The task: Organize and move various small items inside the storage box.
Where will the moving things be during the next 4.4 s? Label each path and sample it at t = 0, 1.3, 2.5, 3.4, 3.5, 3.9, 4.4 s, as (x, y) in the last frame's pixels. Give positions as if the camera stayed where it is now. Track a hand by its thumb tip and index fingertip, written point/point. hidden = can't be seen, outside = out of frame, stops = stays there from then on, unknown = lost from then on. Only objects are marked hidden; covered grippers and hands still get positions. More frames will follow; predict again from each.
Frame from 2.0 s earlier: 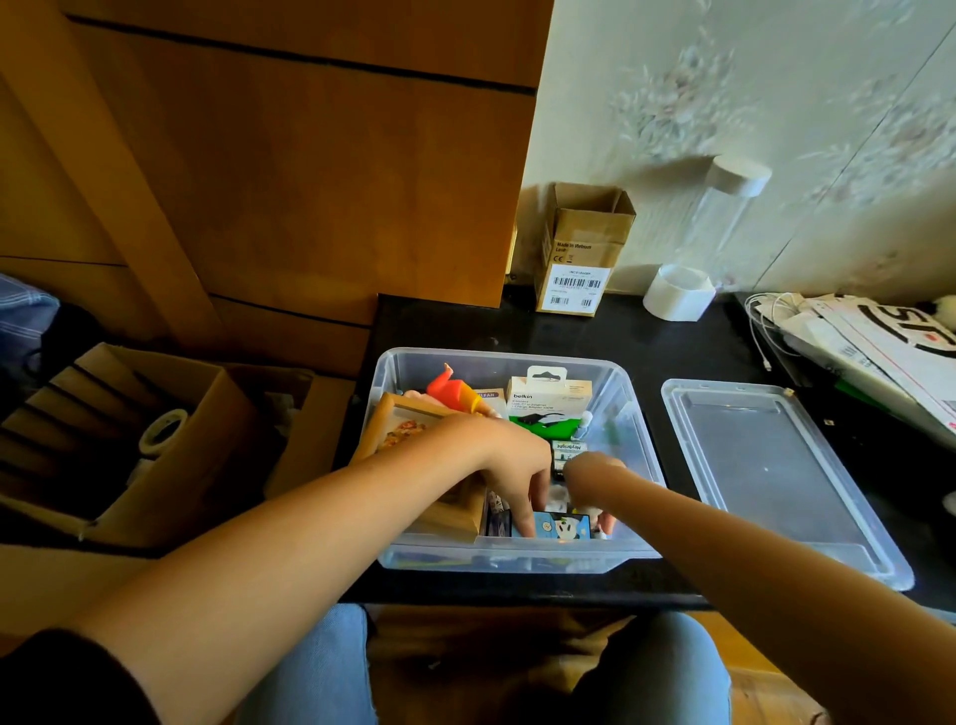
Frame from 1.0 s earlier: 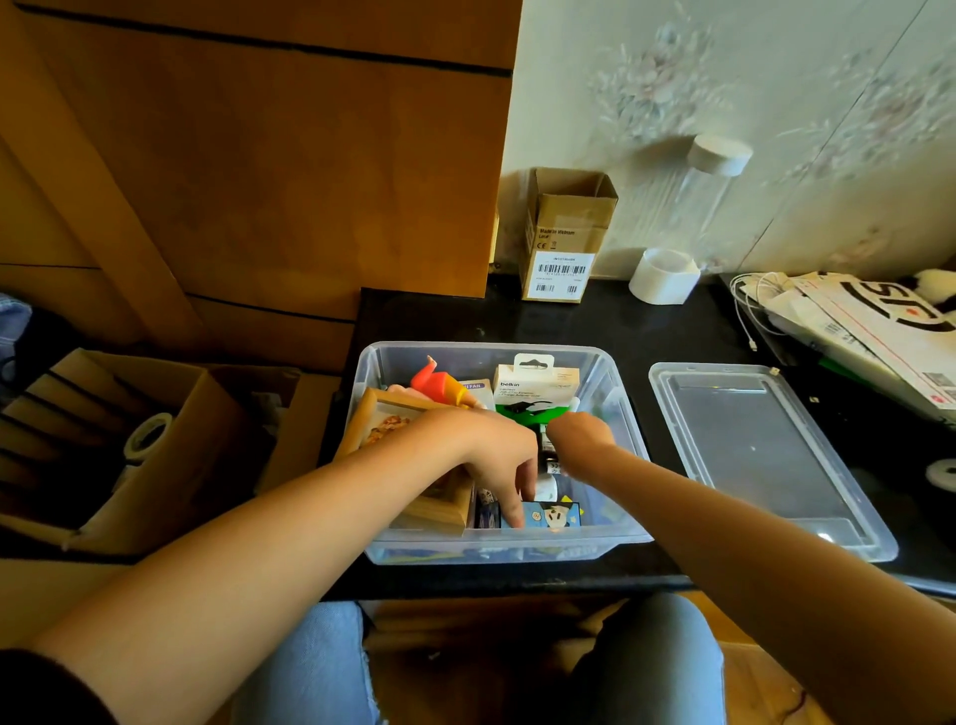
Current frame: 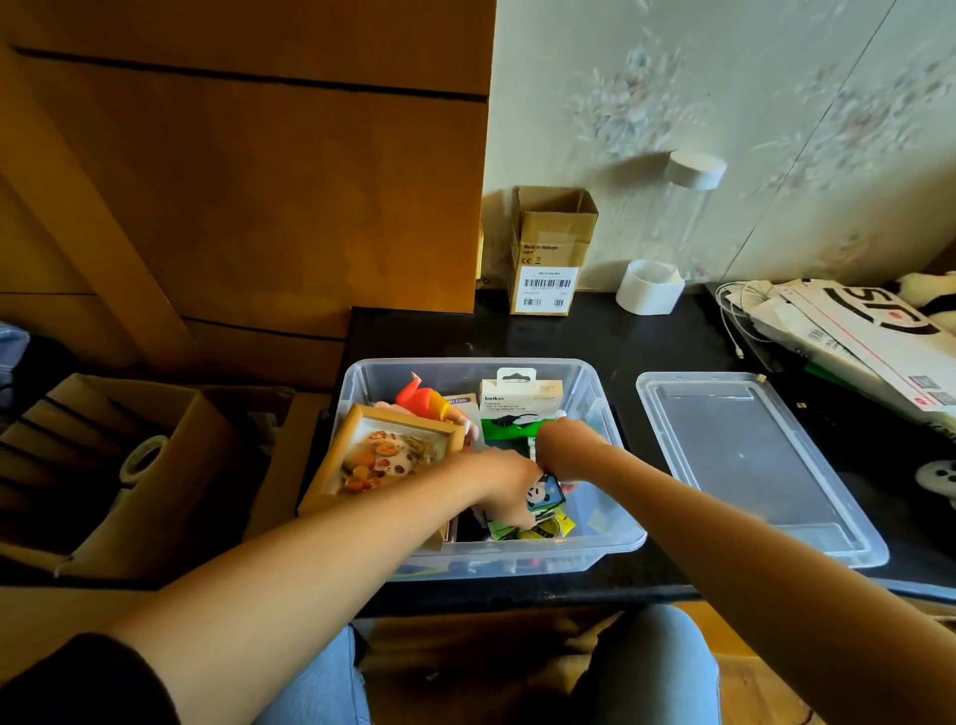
panda-print folding puzzle cube: (526, 504) (428, 375) (430, 366) (412, 371) stops
white adapter with cable: hidden (506, 494) (503, 521) (492, 529) stops
left hand: (533, 520)/(525, 492) (425, 351)/(429, 332) (447, 381)/(427, 342) (487, 512)/(504, 515) (484, 501)/(504, 514) (481, 489)/(486, 507) (485, 493)/(507, 510)
right hand: (560, 480)/(555, 464) (526, 504)/(517, 463) (512, 509)/(525, 508) (507, 507)/(516, 515) (508, 494)/(516, 502) (509, 502)/(508, 479) (562, 480)/(552, 462)

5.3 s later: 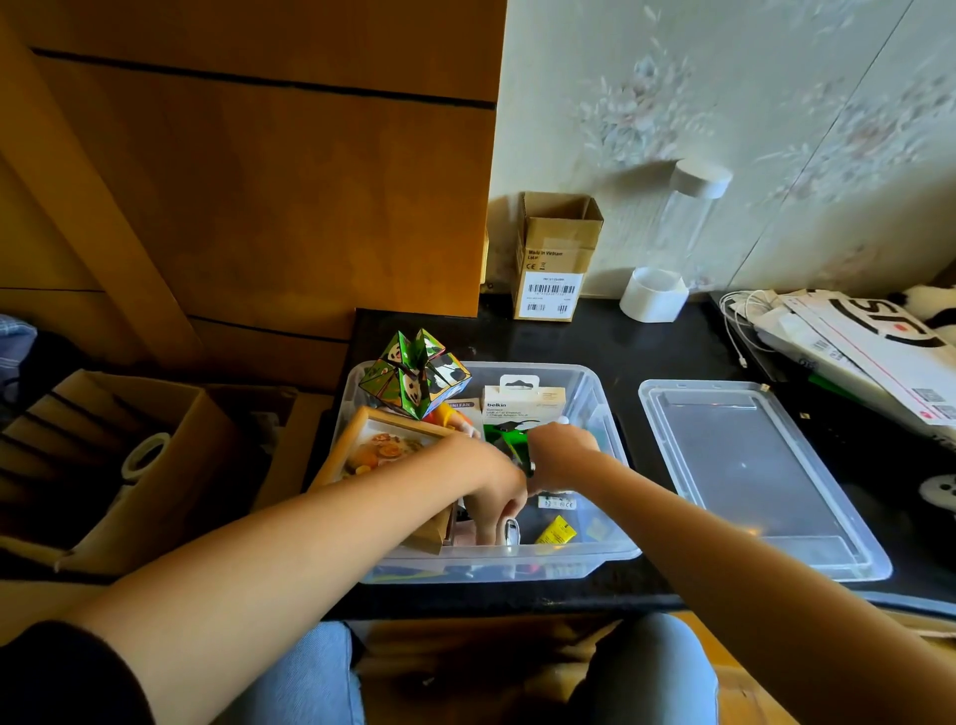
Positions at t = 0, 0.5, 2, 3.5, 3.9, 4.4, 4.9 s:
white adapter with cable: (490, 534) (485, 534) (486, 533) (476, 532) (473, 524) (474, 523) (478, 499)
left hand: (501, 540)/(507, 515) (481, 533)/(494, 509) (490, 536)/(503, 516) (492, 535)/(500, 507) (492, 531)/(491, 509) (491, 544)/(487, 514) (492, 510)/(483, 490)
right hand: (518, 491)/(534, 455) (516, 534)/(514, 527) (540, 511)/(520, 490) (535, 523)/(534, 501) (527, 523)/(512, 539) (564, 514)/(558, 494) (511, 552)/(492, 553)

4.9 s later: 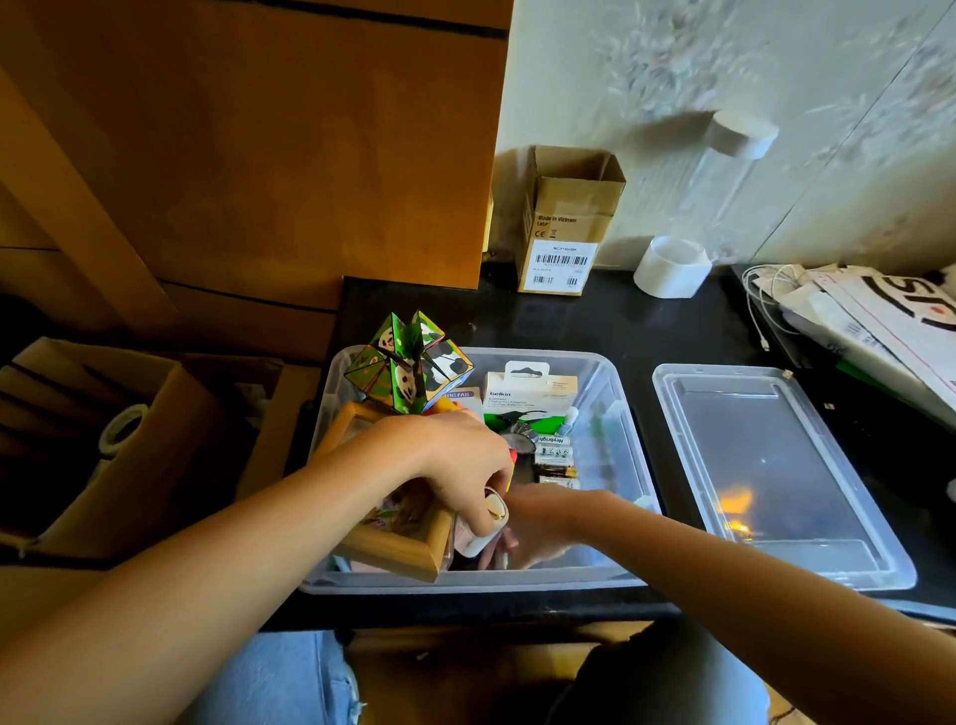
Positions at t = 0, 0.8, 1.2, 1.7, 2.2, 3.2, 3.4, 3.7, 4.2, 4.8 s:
wooden picture frame: (384, 490) (384, 490) (384, 490) (384, 490) (384, 490) (384, 490) (384, 490) (384, 490) (408, 513) (453, 515)
panda-print folding puzzle cube: (409, 363) (409, 363) (409, 363) (409, 363) (409, 363) (429, 366) (457, 356) (522, 394) (528, 495) (525, 472)
white adapter with cable: (481, 523) (481, 522) (485, 526) (499, 524) (522, 553) (508, 559) stops
small white battery: (500, 558) (570, 541) (558, 542) (573, 549) (573, 549) (573, 549) (573, 549) (573, 549) hidden hidden
left hand: (494, 523)/(485, 500) (501, 521)/(494, 496) (506, 520)/(497, 500) (521, 516)/(511, 488) (490, 458)/(523, 458) (440, 408)/(423, 326) (471, 405)/(460, 306) (518, 415)/(493, 331) (468, 459)/(432, 430) (440, 425)/(438, 424)
right hand: (513, 558)/(492, 558) (522, 537)/(523, 523) (565, 537)/(551, 517) (505, 552)/(493, 507) (528, 553)/(531, 544) (440, 365)/(446, 382) (454, 352)/(453, 362) (516, 387)/(515, 391) (526, 473)/(545, 471) (538, 433)/(540, 426)

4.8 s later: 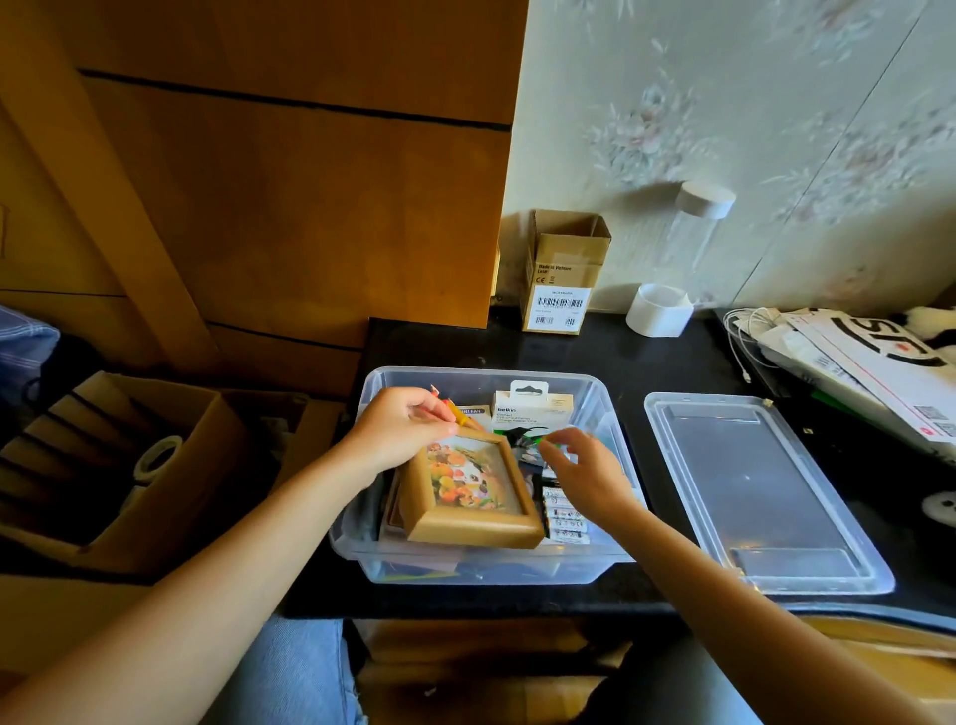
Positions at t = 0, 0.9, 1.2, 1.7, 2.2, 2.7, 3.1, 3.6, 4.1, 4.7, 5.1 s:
wooden picture frame: (469, 486) (530, 476) (533, 486) (531, 490) (531, 490) (531, 490) (531, 490) (531, 490) (531, 490) (533, 492) (550, 436)
cartoon boy figurine in red shirt: (445, 410) (432, 413) (439, 418) (463, 383) (519, 417) (517, 413) (506, 411) (455, 426) (426, 415) stops
small white battery: hidden hidden hidden hidden hidden hidden hidden (466, 379) (527, 412) (578, 492) (586, 517)
left hand: (457, 425)/(456, 423) (433, 436)/(433, 396) (445, 444)/(438, 418) (488, 407)/(477, 364) (414, 399)/(430, 404) (430, 444)/(431, 446) (424, 446)/(416, 442) (454, 383)/(465, 390) (534, 420)/(524, 410) (529, 471)/(499, 446) (555, 416)/(539, 397)
right hand: (539, 436)/(541, 434) (548, 430)/(540, 441) (558, 443)/(544, 438) (487, 378)/(488, 354) (540, 400)/(536, 389) (534, 403)/(533, 386) (512, 428)/(525, 388) (494, 415)/(491, 394) (525, 415)/(527, 401) (570, 488)/(564, 473) (587, 502)/(587, 490)

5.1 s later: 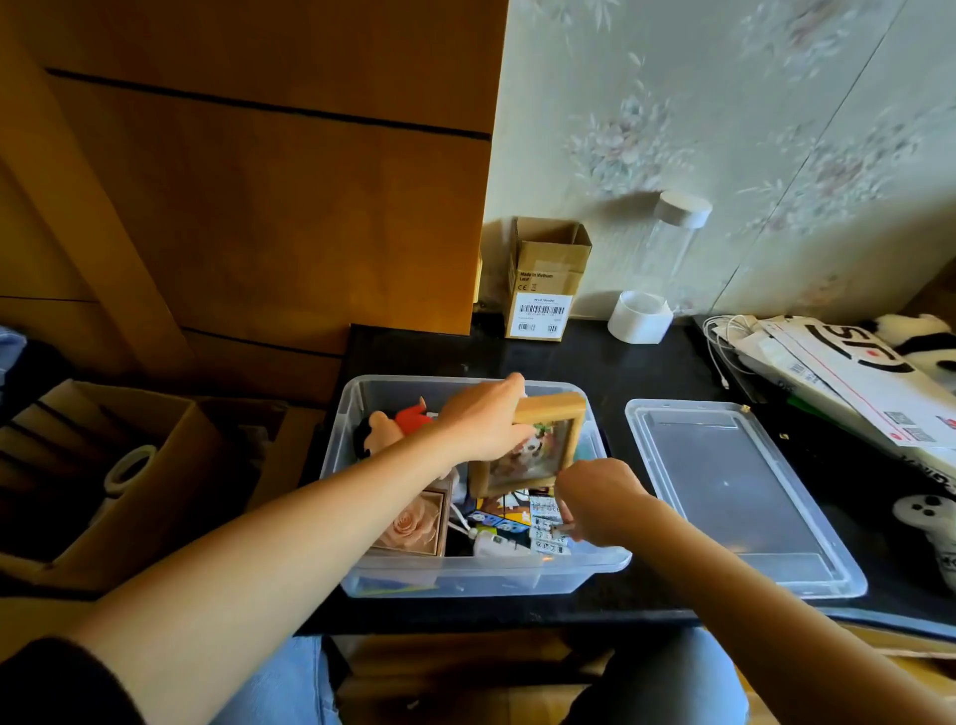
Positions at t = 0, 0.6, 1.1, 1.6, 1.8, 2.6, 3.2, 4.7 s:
wooden picture frame: (529, 445) (527, 422) (533, 426) (533, 429) (535, 428) (521, 492) stops
cartoon boy figurine in red shirt: (403, 428) (403, 428) (403, 428) (403, 428) (403, 428) (406, 431) (458, 400) (435, 418)
small white battery: (565, 528) (559, 554) (555, 554) (551, 553) (550, 553) (550, 553) (550, 553) hidden
left hand: (534, 425)/(518, 406) (512, 410)/(517, 388) (522, 411)/(529, 393) (523, 414)/(531, 393) (520, 412)/(526, 391) (375, 371)/(394, 376) (393, 438)/(402, 443) (388, 355)/(391, 371)
right hand: (567, 512)/(566, 499) (579, 546)/(572, 541) (553, 546)/(540, 523) (543, 554)/(538, 529) (530, 554)/(547, 534) (406, 450)/(430, 409) (478, 406)/(495, 426) (453, 424)/(465, 425)

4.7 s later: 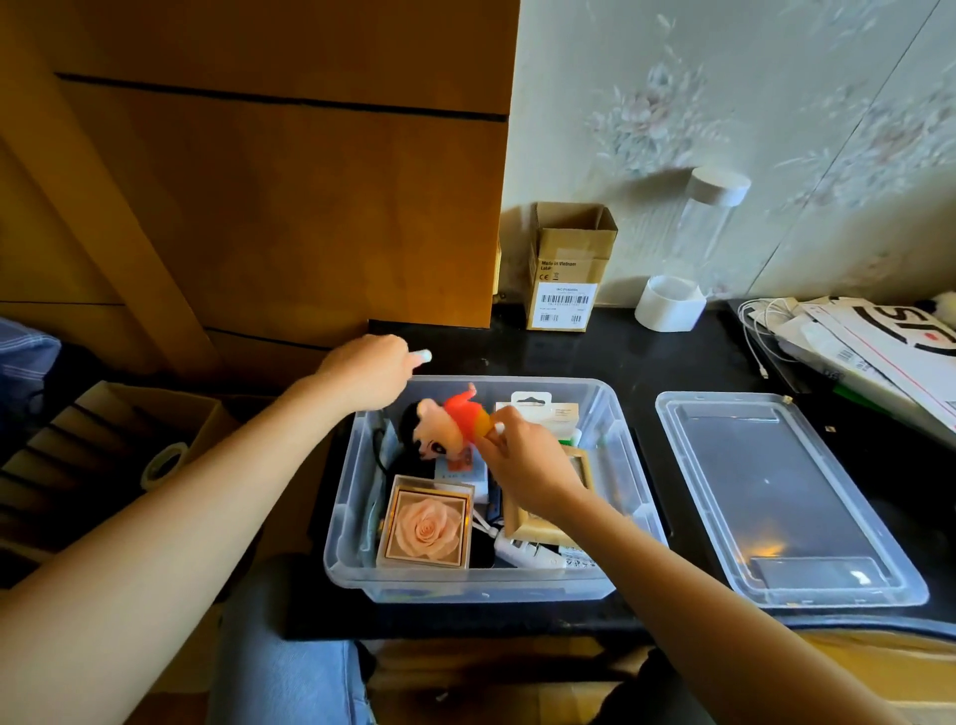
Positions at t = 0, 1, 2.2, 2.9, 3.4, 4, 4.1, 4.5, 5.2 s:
wooden picture frame: (548, 496) (552, 495) (499, 420) (500, 418) (493, 419) (504, 453) (510, 465) (510, 500) (536, 486)
cartoon boy figurine in red shirt: (456, 425) (399, 423) stops
small white battery: (420, 357) (584, 466) hidden (577, 560) stops
left hand: (406, 355)/(409, 371) (535, 487)/(511, 431) (487, 392)/(481, 375) (484, 389)/(478, 377) (474, 393)/(473, 377) (491, 421)/(494, 398) (508, 442)/(505, 408) (528, 482)/(525, 434) (371, 387)/(390, 387)
right hand: (475, 427)/(488, 426) (565, 468)/(571, 450) (582, 550)/(579, 548) (578, 480)/(570, 464) (561, 456)/(556, 442) (576, 422)/(541, 431) (569, 437)/(542, 447) (530, 485)/(523, 472) (475, 380)/(479, 380)

